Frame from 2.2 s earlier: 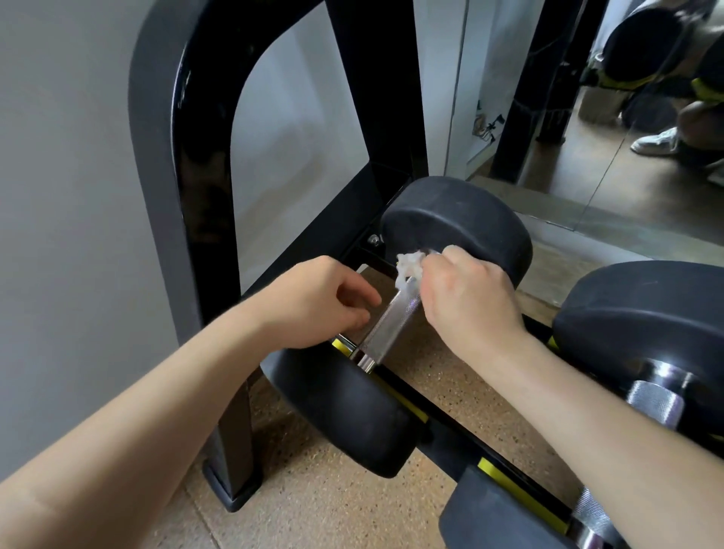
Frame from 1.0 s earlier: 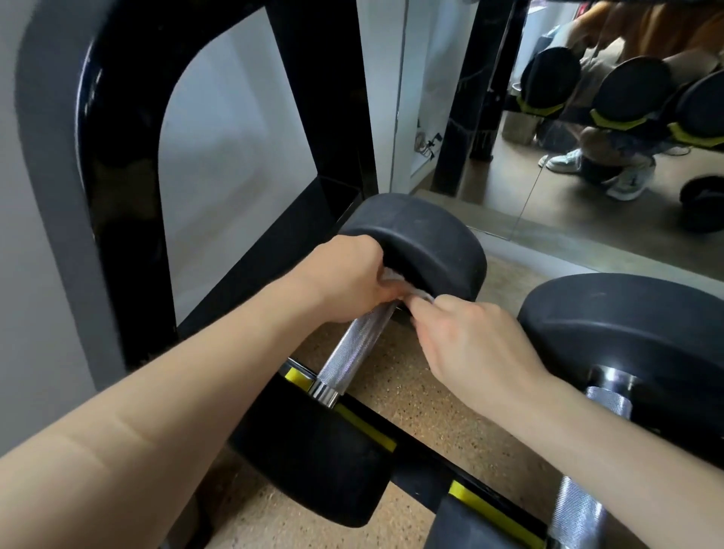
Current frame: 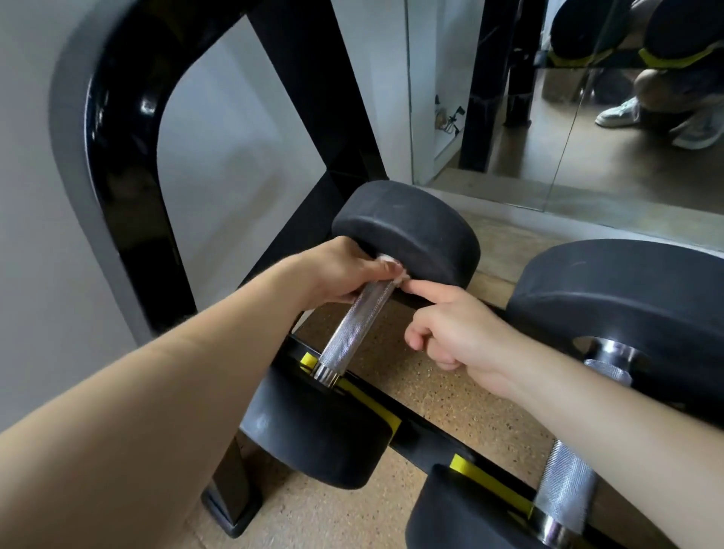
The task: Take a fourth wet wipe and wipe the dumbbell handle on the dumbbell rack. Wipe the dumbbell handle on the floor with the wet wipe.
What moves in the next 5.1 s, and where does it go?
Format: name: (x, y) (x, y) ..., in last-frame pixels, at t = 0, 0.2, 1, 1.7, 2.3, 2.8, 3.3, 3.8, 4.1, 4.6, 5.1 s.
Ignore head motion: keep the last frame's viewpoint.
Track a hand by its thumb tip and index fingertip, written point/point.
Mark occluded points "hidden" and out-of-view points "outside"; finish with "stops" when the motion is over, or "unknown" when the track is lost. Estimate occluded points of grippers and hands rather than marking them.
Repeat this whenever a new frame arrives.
white wet wipe: (396, 272) (394, 275) (352, 273) (333, 350) (341, 351) (284, 249) hidden hidden hidden hidden hidden
left hand: (403, 267)/(395, 272) (392, 269)/(401, 278) (319, 268)/(330, 269) (330, 363)/(318, 353) (337, 361)/(333, 349) (267, 270)/(284, 265) unknown
right hand: (422, 330)/(400, 273) (423, 335)/(399, 273) (353, 273)/(370, 306) (338, 356)/(337, 354) (352, 343)/(347, 348) (282, 199)/(259, 240) unknown

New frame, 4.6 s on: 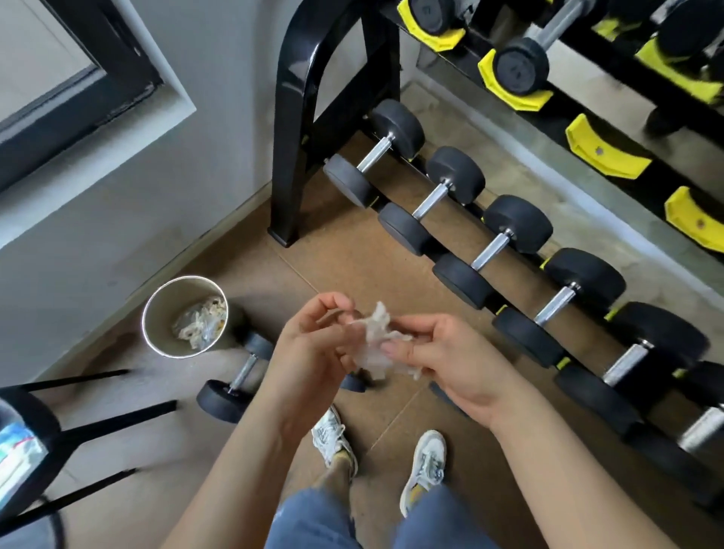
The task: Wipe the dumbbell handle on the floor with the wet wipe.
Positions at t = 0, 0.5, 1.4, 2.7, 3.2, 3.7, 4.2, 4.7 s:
white wet wipe: (379, 342) (509, 399) (482, 393) (469, 374) (471, 373) (478, 372) (478, 370) (477, 365)
small black dumbbell with chrome handle: (455, 391) (455, 391) (455, 391) (455, 391) (466, 375) (472, 381) (471, 379) (468, 375)
left hand: (367, 336)/(358, 309) (504, 388)/(505, 382) (478, 397)/(481, 390) (468, 375)/(466, 369) (470, 405)/(448, 373) (482, 414)/(462, 375) (479, 412)/(457, 373) (472, 408)/(449, 369)
right hand: (378, 349)/(368, 324) (512, 390)/(517, 381) (486, 390)/(479, 385) (471, 375)/(471, 369) (472, 374)/(471, 372) (479, 373)/(477, 372) (483, 372)/(478, 370) (481, 369)/(475, 365)

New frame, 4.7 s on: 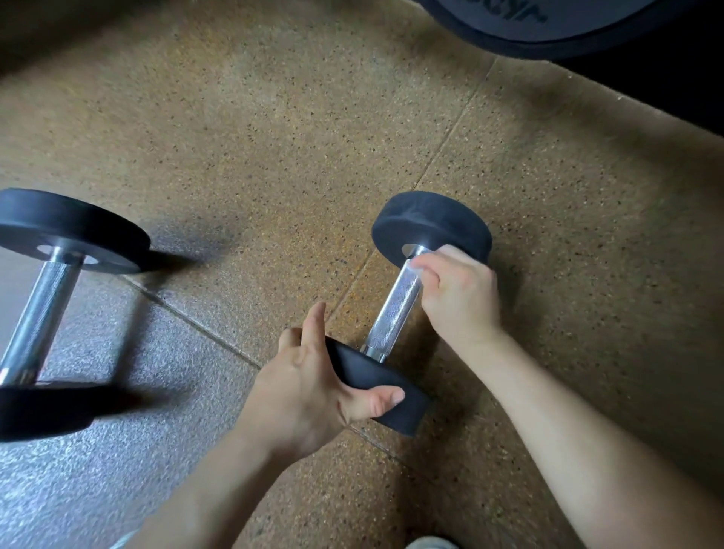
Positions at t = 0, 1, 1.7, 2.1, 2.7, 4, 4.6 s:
white wet wipe: (415, 268) (354, 291) (329, 299) (322, 236) (270, 257) (255, 193) (63, 159)
small black dumbbell with chrome handle: (396, 306) (366, 293) (325, 266) (298, 255) (274, 240) (207, 218) (206, 214)
left hand: (407, 401)/(328, 293) (372, 378)/(307, 294) (330, 354)/(247, 278) (315, 348)/(229, 255) (284, 324)/(196, 229) (148, 287)/(130, 247) (29, 272)/(56, 242)
right hand: (428, 276)/(410, 270) (367, 289)/(355, 286) (334, 291)/(324, 289) (331, 234)/(317, 228) (284, 255)/(266, 253) (263, 193)/(256, 185) (63, 151)/(44, 143)

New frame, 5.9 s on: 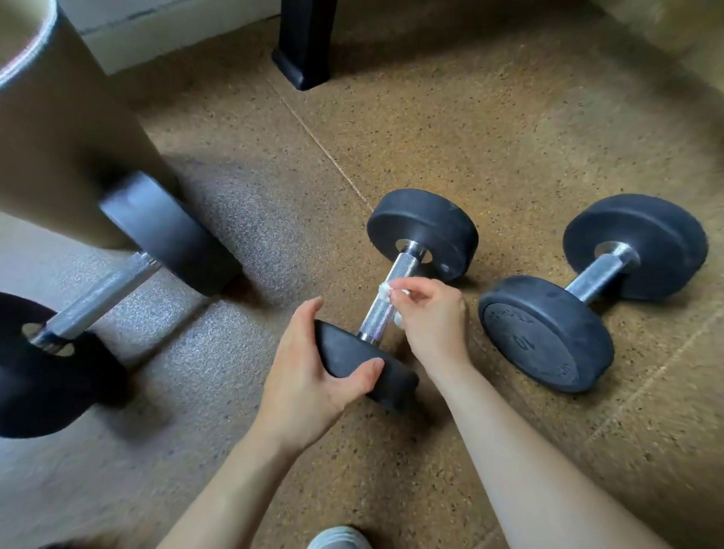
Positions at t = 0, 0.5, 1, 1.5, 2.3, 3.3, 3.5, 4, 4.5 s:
white wet wipe: (389, 298) (390, 304) (383, 294) (378, 298) (386, 285) (397, 323) (412, 301) (431, 326) (457, 297)
small black dumbbell with chrome handle: (594, 280) (594, 280) (594, 280) (594, 280) (594, 280) (594, 280) (594, 280) (644, 299) outside
small black dumbbell with chrome handle: (390, 297) (400, 303) (392, 301) (392, 298) (394, 299) (415, 310) (415, 310) (426, 315) (442, 325)
left hand: (382, 369)/(326, 293) (409, 386)/(345, 312) (395, 378)/(338, 294) (394, 376)/(335, 300) (401, 403)/(358, 320) (399, 321)/(400, 308) (425, 322)/(416, 300) (437, 312)/(431, 307) (460, 279)/(452, 278)
right hand: (388, 291)/(385, 289) (387, 296)/(392, 308) (378, 286)/(387, 292) (386, 292)/(385, 293) (404, 279)/(401, 290) (410, 306)/(395, 300) (449, 318)/(439, 289) (555, 332)/(570, 301) (453, 313)/(465, 289)

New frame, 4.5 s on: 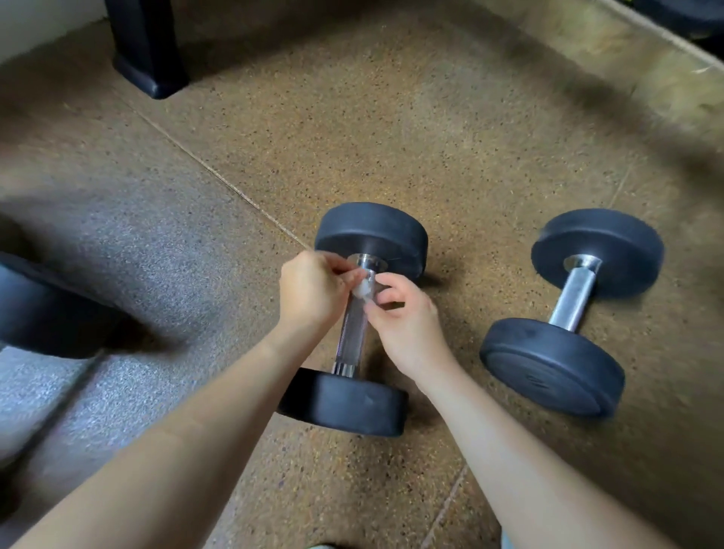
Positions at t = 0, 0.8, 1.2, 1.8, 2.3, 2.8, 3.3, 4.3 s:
white wet wipe: (364, 286) (405, 335) (428, 316) (442, 362) (471, 332) (446, 349) (466, 310) (503, 348)
small black dumbbell with chrome handle: (355, 318) (355, 318) (439, 337) (462, 340) (479, 344) (466, 340) (482, 346) (531, 354)
left hand: (362, 267)/(356, 268) (405, 357)/(402, 332) (479, 420)/(426, 365) (480, 446)/(485, 416) (527, 460)/(526, 436) (489, 455)/(497, 432) (502, 453)/(514, 433) (555, 467)/(567, 434)
right hand: (363, 304)/(370, 276) (419, 328)/(414, 326) (431, 320)/(440, 324) (461, 350)/(446, 357) (482, 323)/(466, 330) (455, 346)/(452, 356) (473, 303)/(473, 313) (519, 338)/(509, 337)

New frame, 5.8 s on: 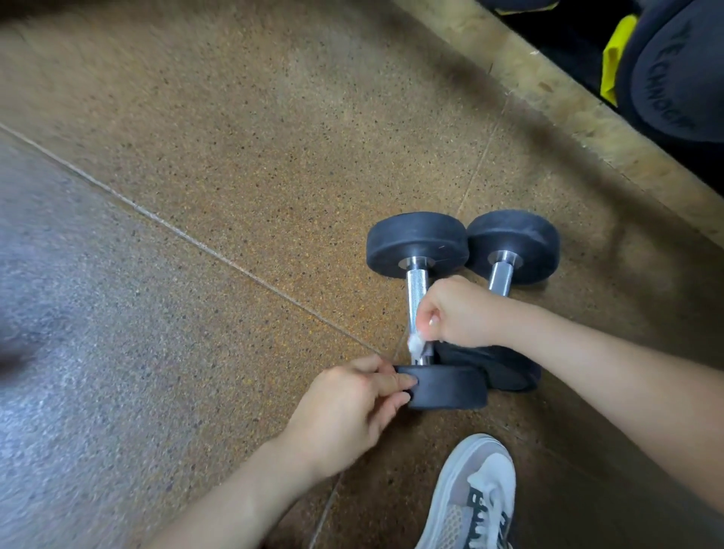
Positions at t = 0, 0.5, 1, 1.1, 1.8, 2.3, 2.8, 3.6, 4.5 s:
white wet wipe: (416, 344) (267, 256) outside outside outside outside outside outside outside
small black dumbbell with chrome handle: (420, 311) (403, 317) (403, 317) (403, 317) hidden hidden hidden hidden hidden
left hand: (407, 392)/(421, 375) (245, 295)/(243, 273) outside outside outside outside outside outside outside
right hand: (426, 327)/(429, 338) (289, 261)/(273, 242) outside outside outside outside outside outside outside

